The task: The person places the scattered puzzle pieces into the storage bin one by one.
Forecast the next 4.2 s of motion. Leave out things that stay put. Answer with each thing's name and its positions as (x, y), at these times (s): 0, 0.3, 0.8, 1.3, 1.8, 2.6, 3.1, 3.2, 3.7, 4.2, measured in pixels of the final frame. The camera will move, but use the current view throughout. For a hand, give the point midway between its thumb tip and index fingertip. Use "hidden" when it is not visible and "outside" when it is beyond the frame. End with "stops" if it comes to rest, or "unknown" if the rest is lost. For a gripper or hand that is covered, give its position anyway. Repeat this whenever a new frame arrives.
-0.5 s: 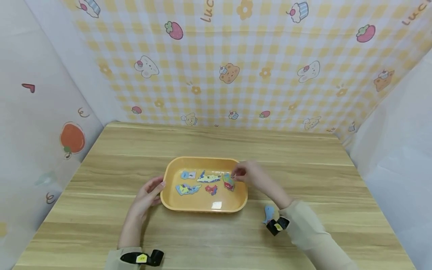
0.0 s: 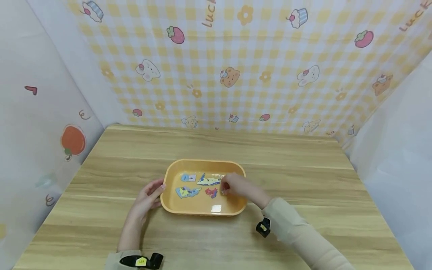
long light blue puzzle piece with a red spot: (269, 219) (269, 219) (269, 219) (269, 219) (269, 219) (269, 219) (272, 215) (273, 207) (257, 178) (225, 185)
right hand: (221, 194) (221, 199) (221, 198) (235, 177) (259, 198) (264, 222) (266, 212) (268, 205) (257, 174) (228, 184)

